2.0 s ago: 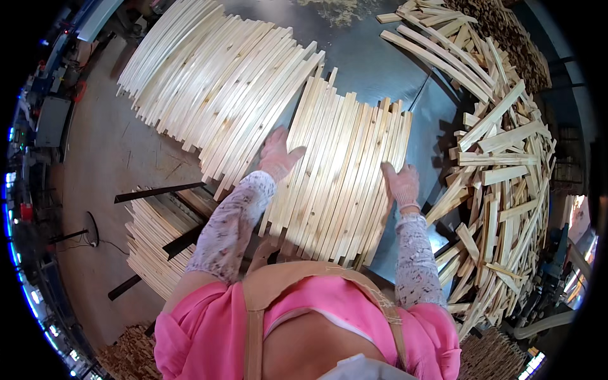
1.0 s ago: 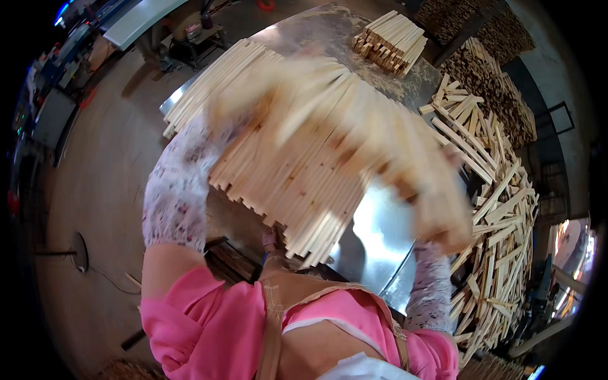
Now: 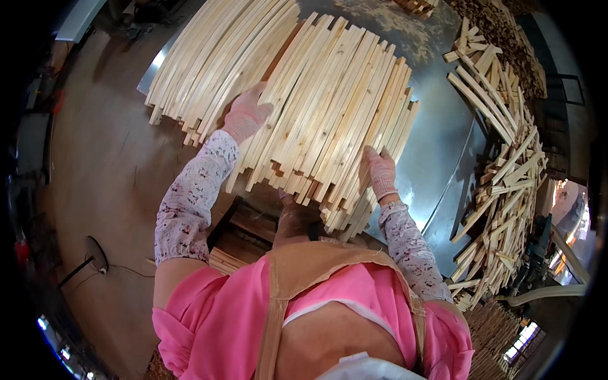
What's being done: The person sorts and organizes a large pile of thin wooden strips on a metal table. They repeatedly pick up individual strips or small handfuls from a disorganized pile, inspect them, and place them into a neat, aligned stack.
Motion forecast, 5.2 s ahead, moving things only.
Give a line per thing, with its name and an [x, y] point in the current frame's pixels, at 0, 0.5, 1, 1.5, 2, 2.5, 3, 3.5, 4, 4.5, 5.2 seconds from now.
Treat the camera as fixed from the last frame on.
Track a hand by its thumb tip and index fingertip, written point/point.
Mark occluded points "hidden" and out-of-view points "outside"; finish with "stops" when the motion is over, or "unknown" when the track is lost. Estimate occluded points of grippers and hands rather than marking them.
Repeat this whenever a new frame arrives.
wide bundle of aligned wooden strips: [321, 112] [311, 110] [305, 107] [316, 111] stops
pale wooden strip with knots: hidden hidden hidden [202, 102] [346, 157] [276, 366] [356, 359] hidden hidden hidden hidden
flat tan wooden strip: hidden hidden hidden hidden hidden hidden hidden hidden hidden [498, 183] [518, 167]
left hand: [268, 104]/[260, 83] [251, 92]/[242, 74] [228, 161]/[217, 158] [144, 177]/[128, 163] [310, 225]/[286, 200] [292, 359]/[288, 353] [353, 350]/[359, 346] [336, 349]/[337, 350] [294, 275]/[279, 270] [427, 174]/[423, 156] [390, 184]/[389, 162]
right hand: [368, 146]/[380, 147] [350, 147]/[362, 138] [342, 144]/[354, 138] [269, 139]/[295, 86] [381, 125]/[363, 91] [353, 167]/[350, 177] [351, 151]/[344, 157] [359, 178]/[361, 179] [444, 176]/[435, 169] [481, 185]/[478, 183] [507, 169]/[503, 170]

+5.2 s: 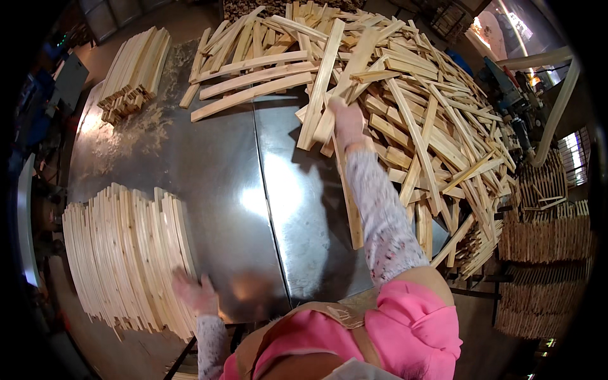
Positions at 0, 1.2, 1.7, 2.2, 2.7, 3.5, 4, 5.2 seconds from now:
flat tan wooden strip: [347, 84] [351, 170] [287, 198] [351, 202] [499, 259] hidden hidden hidden
wooden strip with brown edge: hidden hidden hidden hidden [471, 168] [477, 160] [436, 152] [344, 181]
left hand: [208, 273]/[186, 262] [217, 288]/[197, 276] [167, 245]/[150, 233] [180, 247]/[166, 236] [439, 191]/[444, 167] [446, 178]/[438, 170] [415, 168]/[397, 163] [331, 231]/[313, 212]
right hand: [331, 107]/[339, 110] [352, 196]/[364, 188] [299, 220]/[300, 215] [369, 240]/[373, 230] [497, 258]/[495, 260] [488, 243]/[487, 242] [463, 175]/[459, 175] [386, 186]/[401, 164]

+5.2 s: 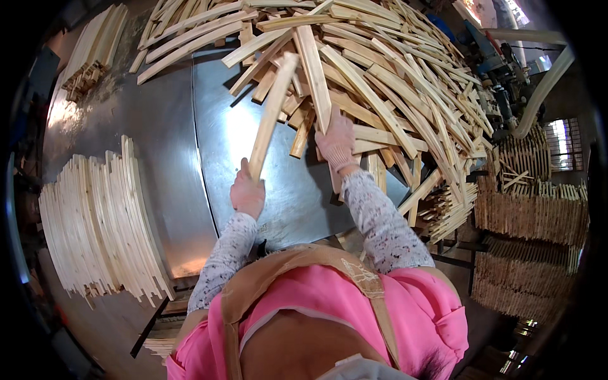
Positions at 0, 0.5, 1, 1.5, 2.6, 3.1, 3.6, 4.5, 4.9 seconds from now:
wooden strip with brown edge: [268, 123] [266, 167] [237, 207] [172, 225] [153, 218] hidden hidden hidden hidden
long pale wooden strip: [314, 76] [254, 162] [218, 205] [163, 219] [157, 212] hidden hidden hidden hidden
handful of wooden strips: hidden [363, 142] [351, 147] [319, 124] [172, 202] [163, 205] [169, 204] [148, 191] [153, 223]
left hand: [264, 180]/[243, 159] [274, 206]/[255, 176] [246, 244]/[250, 241] [189, 238]/[186, 231] [173, 242]/[164, 240] [139, 257]/[127, 253] [162, 252]/[159, 250] [173, 239]/[159, 227] [132, 255]/[115, 249]
right hand: [321, 131]/[338, 106] [321, 159]/[325, 143] [384, 155]/[385, 131] [306, 119]/[301, 105] [166, 209]/[173, 198] [164, 206]/[167, 201] [168, 198]/[171, 199] [158, 186]/[155, 193] [165, 240]/[173, 211]

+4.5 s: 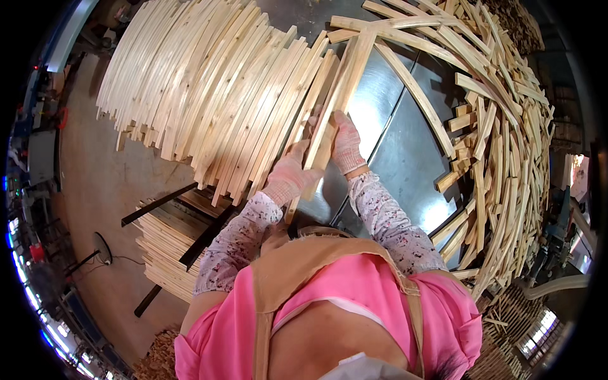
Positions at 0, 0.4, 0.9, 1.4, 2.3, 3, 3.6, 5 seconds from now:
handful of wooden strips: [334, 109] [293, 133] [302, 83] [302, 119] [302, 119] hidden hidden hidden
thin pale wooden strip: [399, 35] [399, 35] [399, 35] [402, 37] [360, 85] [314, 132] [314, 139] hidden
tan wooden strip: [344, 35] [344, 35] [344, 35] [344, 35] [368, 51] [367, 123] [322, 135] [285, 149]
slightly bowed wooden strip: [420, 95] [420, 95] [420, 95] [420, 95] [420, 95] [420, 95] [376, 116] [308, 155]
left hand: [310, 167]/[295, 141] [232, 138]/[216, 116] [309, 127]/[286, 108] [324, 170]/[308, 149] [364, 130]/[356, 114] [311, 158]/[300, 146] [261, 207]/[265, 208] [259, 218]/[253, 211]
right hand: [337, 110]/[322, 111] [286, 155]/[311, 136] [286, 159]/[313, 129] [407, 21]/[419, 11] [375, 35]/[370, 23] [359, 116]/[360, 105] [368, 125]/[374, 121] [271, 139]/[270, 153]

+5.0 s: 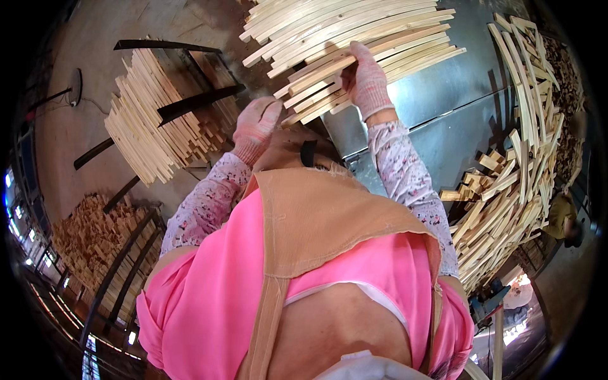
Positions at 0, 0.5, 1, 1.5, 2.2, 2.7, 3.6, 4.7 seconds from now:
tan wooden strip: [347, 62] [385, 69] [331, 27] outside hidden hidden hidden hidden
slightly bowed wooden strip: [380, 81] [424, 103] [359, 74] [368, 72] [377, 61] hidden hidden hidden
yellowish wooden strip: hidden hidden hidden hidden [473, 235] [459, 235] [473, 232] [402, 76]
light wooden strip: hidden hidden hidden hidden hidden hidden [460, 228] [388, 69]
left hand: [279, 109]/[274, 99] [300, 142]/[296, 128] [344, 58]/[369, 25] outside outside [431, 149]/[442, 134] [446, 218]/[447, 205] [338, 92]/[342, 64]
right hand: [357, 42]/[343, 53] [409, 111]/[396, 95] [392, 114]/[385, 105] [356, 80]/[382, 71] [384, 88]/[394, 84] [441, 242]/[450, 244] [428, 261]/[439, 254] [345, 94]/[342, 92]

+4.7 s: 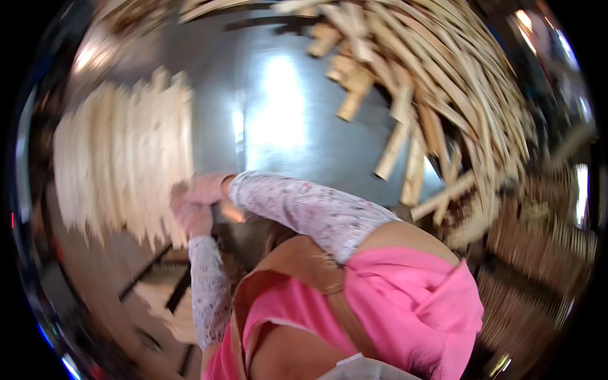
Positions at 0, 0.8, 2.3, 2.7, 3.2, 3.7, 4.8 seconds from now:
broad tan wooden strip: hidden [457, 168] [429, 110] [221, 149] [216, 189] [216, 189] [200, 180]
flat wooden strip with knot: hidden hidden [443, 100] [472, 88] [315, 125] [224, 157] [218, 170]
pair of wooden strips: hidden hidden [452, 83] [478, 93] [330, 89] [304, 135] [282, 144]
left hand: [200, 196]/[180, 185] [419, 174]/[407, 167] [402, 142]/[382, 120] [232, 195]/[207, 188] [331, 153]/[322, 148] [238, 208]/[212, 193] [224, 229]/[215, 218]
right hand: [192, 200]/[200, 194] [409, 183]/[412, 179] [482, 129]/[484, 112] [482, 136]/[486, 121] [324, 96]/[318, 99] [301, 158]/[303, 159] [283, 181]/[287, 166]

